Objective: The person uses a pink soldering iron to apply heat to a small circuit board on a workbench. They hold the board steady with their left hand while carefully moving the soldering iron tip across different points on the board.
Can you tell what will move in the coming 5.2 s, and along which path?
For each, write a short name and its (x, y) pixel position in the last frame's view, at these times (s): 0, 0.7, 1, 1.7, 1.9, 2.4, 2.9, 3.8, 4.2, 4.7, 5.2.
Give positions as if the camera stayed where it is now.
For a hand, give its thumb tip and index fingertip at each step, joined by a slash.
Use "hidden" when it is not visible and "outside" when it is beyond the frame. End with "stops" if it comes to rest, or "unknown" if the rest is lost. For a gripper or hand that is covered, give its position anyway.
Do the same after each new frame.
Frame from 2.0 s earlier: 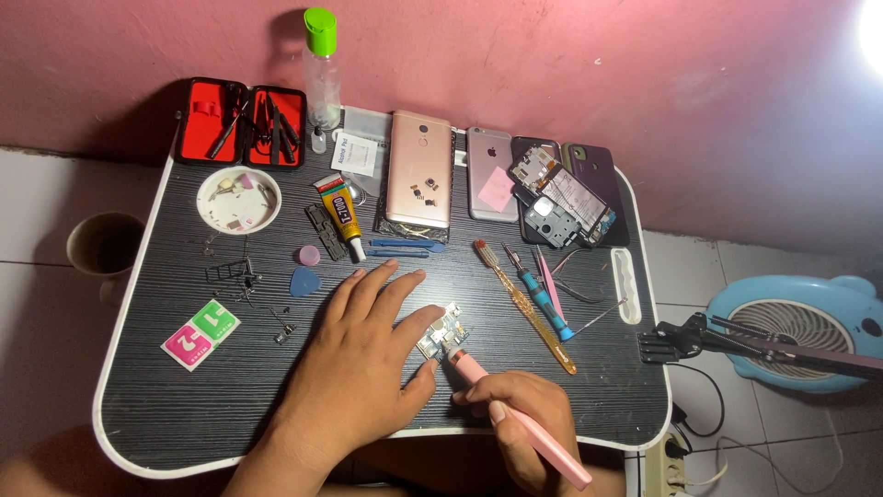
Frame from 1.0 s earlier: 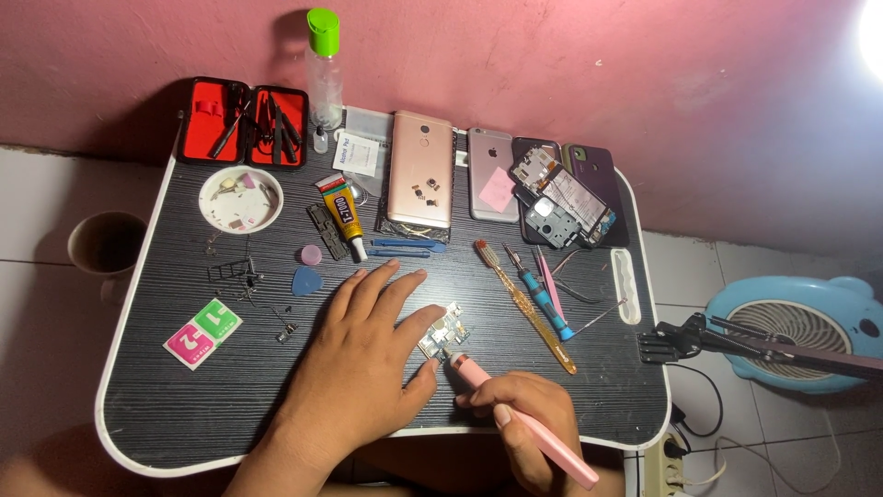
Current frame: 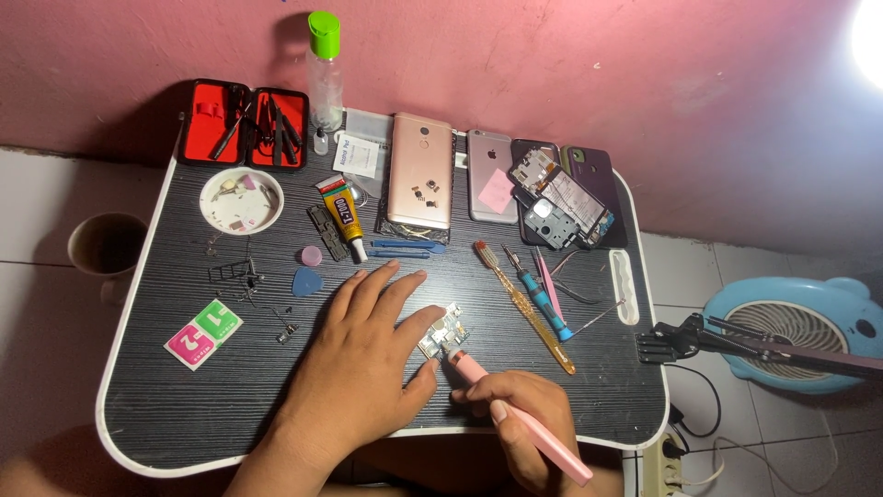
right hand: (502, 415)/(469, 403) (495, 408)/(467, 403) (498, 410)/(469, 407) (502, 410)/(474, 405) (501, 411)/(472, 404) (498, 408)/(470, 404) (504, 411)/(474, 408) (504, 414)/(474, 411) (508, 416)/(477, 411) (519, 423)/(479, 413) (512, 417)/(483, 414)

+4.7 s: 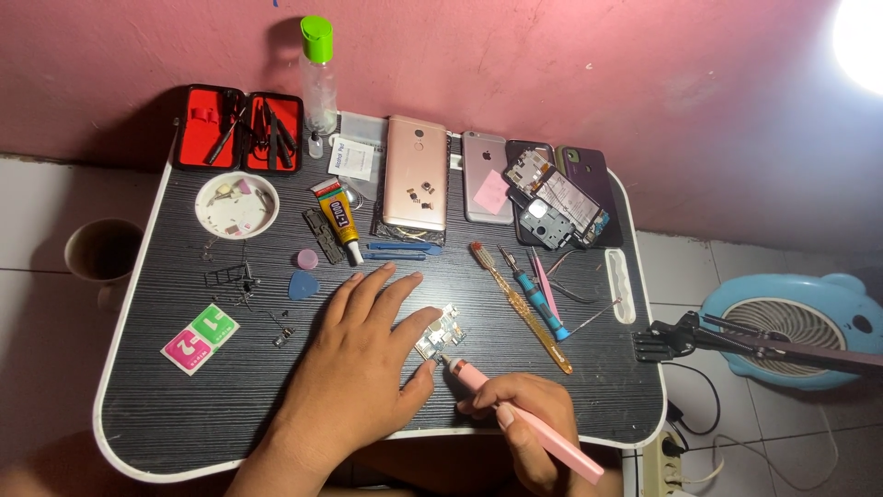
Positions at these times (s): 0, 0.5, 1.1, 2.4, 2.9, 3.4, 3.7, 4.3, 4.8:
right hand: (512, 420)/(474, 411) (505, 414)/(477, 412) (498, 408)/(468, 408) (495, 402)/(469, 401) (494, 404)/(466, 402) (497, 407)/(466, 404) (497, 405)/(469, 401) (500, 407)/(472, 409) (504, 408)/(478, 409)

